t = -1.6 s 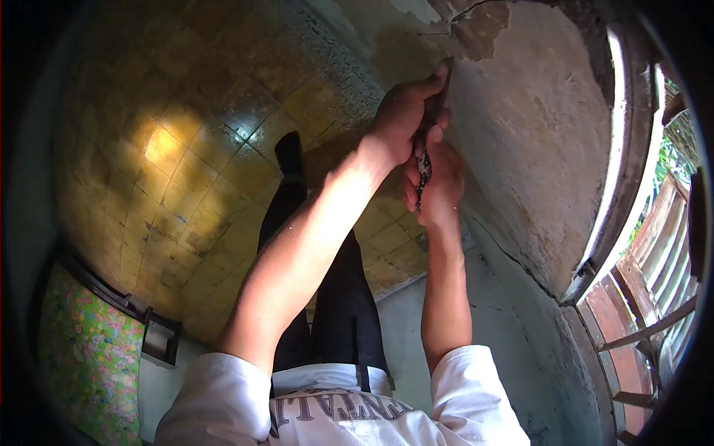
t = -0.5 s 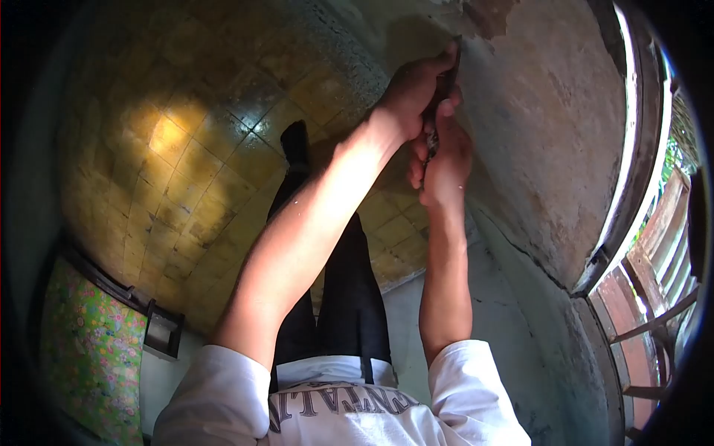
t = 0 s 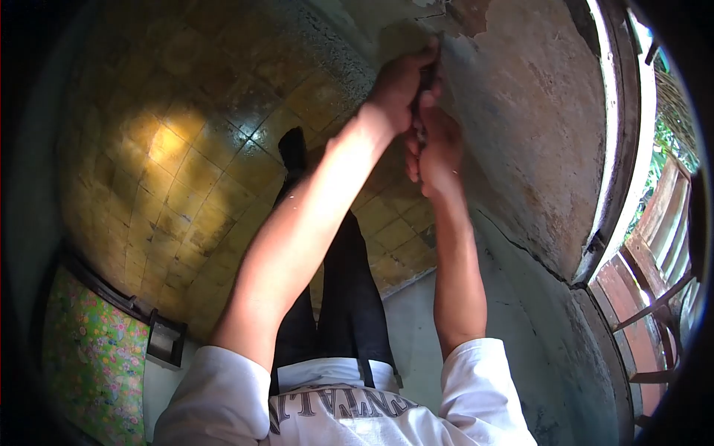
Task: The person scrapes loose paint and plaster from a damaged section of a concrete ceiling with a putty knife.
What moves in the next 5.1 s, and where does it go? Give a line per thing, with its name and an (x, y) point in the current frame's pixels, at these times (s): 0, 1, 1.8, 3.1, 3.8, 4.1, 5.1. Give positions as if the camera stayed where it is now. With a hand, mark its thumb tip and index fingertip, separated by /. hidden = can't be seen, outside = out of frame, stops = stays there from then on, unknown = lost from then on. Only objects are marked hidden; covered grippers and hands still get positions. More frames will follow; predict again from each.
putty knife with gray handle: (423, 100) (455, 130) (435, 113) (432, 99) (425, 87) stops
left hand: (429, 40)/(440, 69) (479, 83)/(468, 61) (462, 93)/(460, 59) (461, 85)/(454, 55) (449, 50)/(445, 69) (448, 51)/(445, 71) (444, 43)/(444, 62)
right hand: (430, 95)/(414, 126) (463, 135)/(432, 147) (443, 122)/(422, 120) (438, 105)/(415, 107) (436, 92)/(400, 113) stops

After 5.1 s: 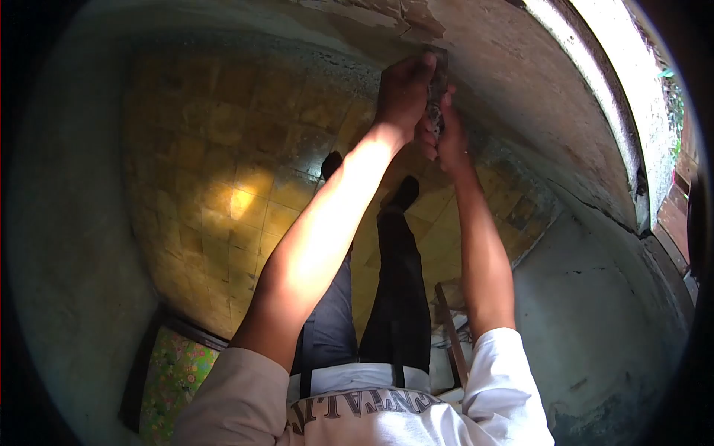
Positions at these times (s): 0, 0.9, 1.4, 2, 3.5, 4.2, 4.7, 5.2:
putty knife with gray handle: (435, 98) (462, 112) (468, 140) (458, 142) (474, 141) (477, 136) (478, 140) (488, 133)
left hand: (427, 52)/(438, 68) (433, 45)/(459, 72) (487, 92)/(459, 48) (461, 71)/(460, 46) (471, 80)/(481, 66) (460, 75)/(457, 46) (456, 72)/(470, 64) (469, 65)/(483, 91)
right hand: (448, 91)/(428, 123) (465, 116)/(457, 136) (474, 141)/(456, 161) (467, 122)/(444, 163) (485, 152)/(469, 187) (478, 132)/(466, 168) (477, 128)/(468, 168) (491, 127)/(478, 166)

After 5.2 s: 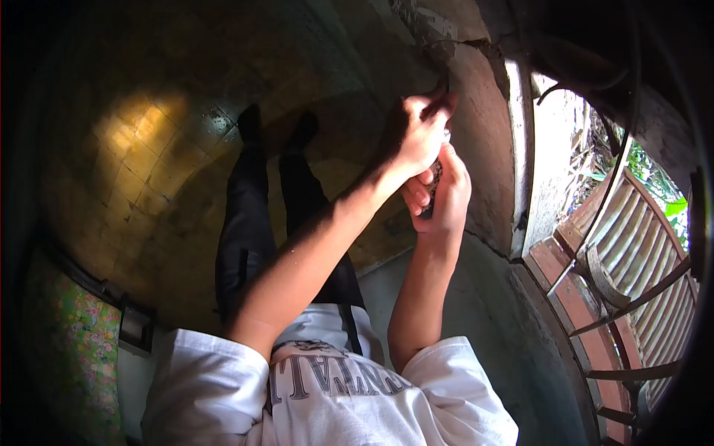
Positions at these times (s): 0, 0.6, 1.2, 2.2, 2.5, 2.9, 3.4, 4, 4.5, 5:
putty knife with gray handle: (441, 145) (436, 146) (435, 121) (435, 153) (436, 153) (417, 127) (408, 110) (410, 97) (417, 109) (415, 103)
left hand: (451, 103)/(449, 121) (452, 100)/(443, 124) (447, 70)/(439, 84) (461, 78)/(458, 112) (453, 73)/(454, 107) (451, 57)/(453, 84) (449, 53)/(441, 79) (455, 53)/(442, 73) (472, 65)/(458, 90) (474, 62)/(461, 83)
right hand: (446, 143)/(429, 161) (445, 139)/(427, 160) (444, 109)/(423, 133) (461, 126)/(432, 145) (453, 126)/(428, 137) (452, 105)/(429, 111) (455, 102)/(436, 105) (470, 98)/(455, 100) (465, 101)/(449, 110) (468, 94)/(458, 110)

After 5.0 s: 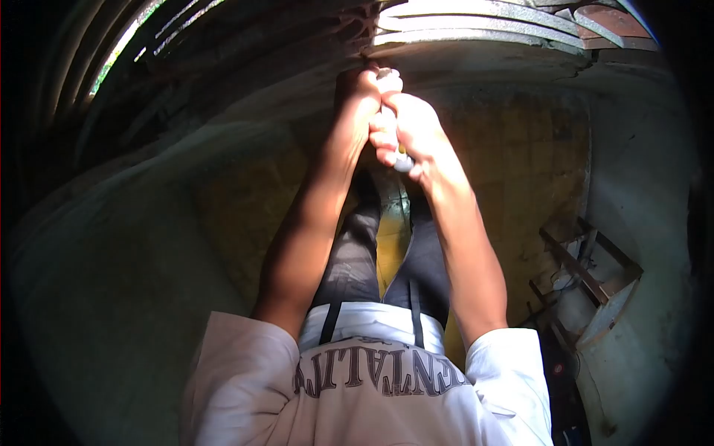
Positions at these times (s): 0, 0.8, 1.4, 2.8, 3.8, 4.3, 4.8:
putty knife with gray handle: (389, 118) (383, 109) (357, 102) (347, 86) (347, 95) (349, 96) (358, 100)
left hand: (376, 60)/(391, 72) (374, 65)/(392, 74) (363, 61)/(368, 77) (338, 86)/(342, 85) (355, 89)/(347, 95) (353, 92)/(345, 98) (361, 98)/(350, 104)
right hand: (382, 93)/(385, 109) (380, 87)/(375, 107) (352, 88)/(347, 98) (370, 58)/(365, 53) (371, 65)/(362, 61) (373, 64)/(357, 59) (377, 64)/(372, 57)

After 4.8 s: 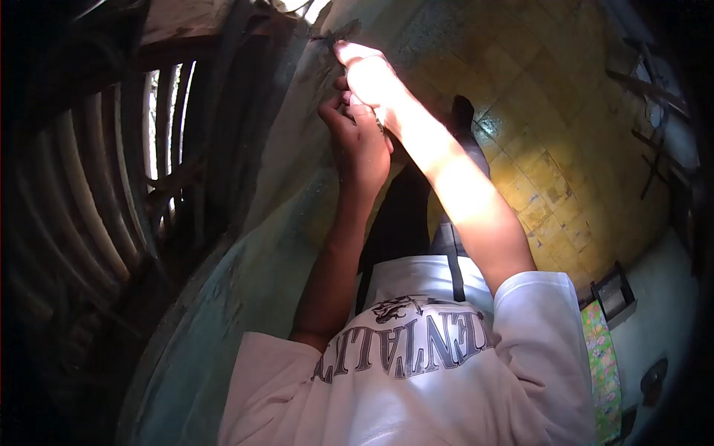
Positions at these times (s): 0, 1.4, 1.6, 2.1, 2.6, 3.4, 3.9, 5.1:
putty knife with gray handle: (359, 91) (411, 64) (415, 49) (415, 44) (426, 47) (446, 49) (428, 35) (405, 39)
left hand: (355, 92)/(356, 100) (412, 87)/(410, 82) (394, 47)/(404, 45) (392, 34)/(401, 33) (389, 39)/(404, 43) (428, 44)/(402, 42) (424, 29)/(385, 36) (391, 37)/(371, 47)
right hand: (344, 53)/(336, 49) (407, 61)/(407, 72) (410, 43)/(413, 54) (416, 48)/(412, 51) (437, 45)/(427, 49) (441, 50)/(453, 57) (433, 40)/(438, 49) (416, 43)/(413, 44)

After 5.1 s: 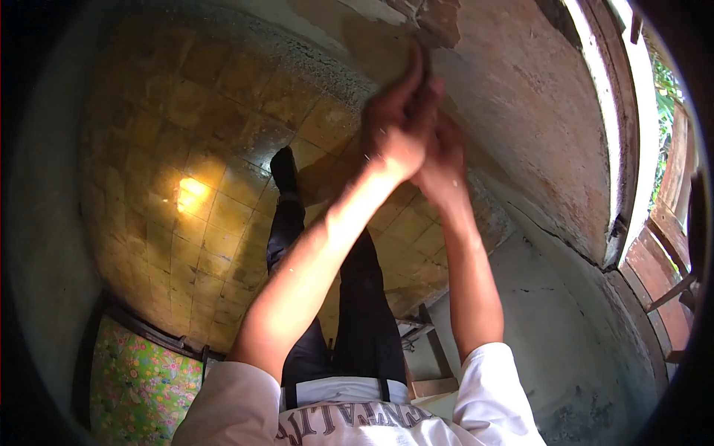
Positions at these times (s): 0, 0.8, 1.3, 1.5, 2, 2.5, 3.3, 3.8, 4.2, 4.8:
putty knife with gray handle: (426, 106) (439, 125) (436, 127) (432, 126) (440, 128) (426, 115) (429, 112) (427, 107) (432, 120) (437, 125)
left hand: (441, 89)/(418, 48) (459, 108)/(436, 70) (452, 105)/(433, 71) (452, 105)/(430, 68) (458, 110)/(437, 70) (442, 108)/(428, 66) (443, 107)/(430, 69) (434, 107)/(424, 69) (445, 105)/(433, 66) (450, 117)/(440, 74)
right hand: (414, 120)/(408, 113) (430, 126)/(425, 128) (419, 125)/(415, 127) (419, 129)/(415, 131) (426, 131)/(423, 130) (404, 121)/(405, 116) (405, 121)/(405, 115) (399, 126)/(400, 121) (412, 122)/(410, 119) (412, 131)/(416, 124)

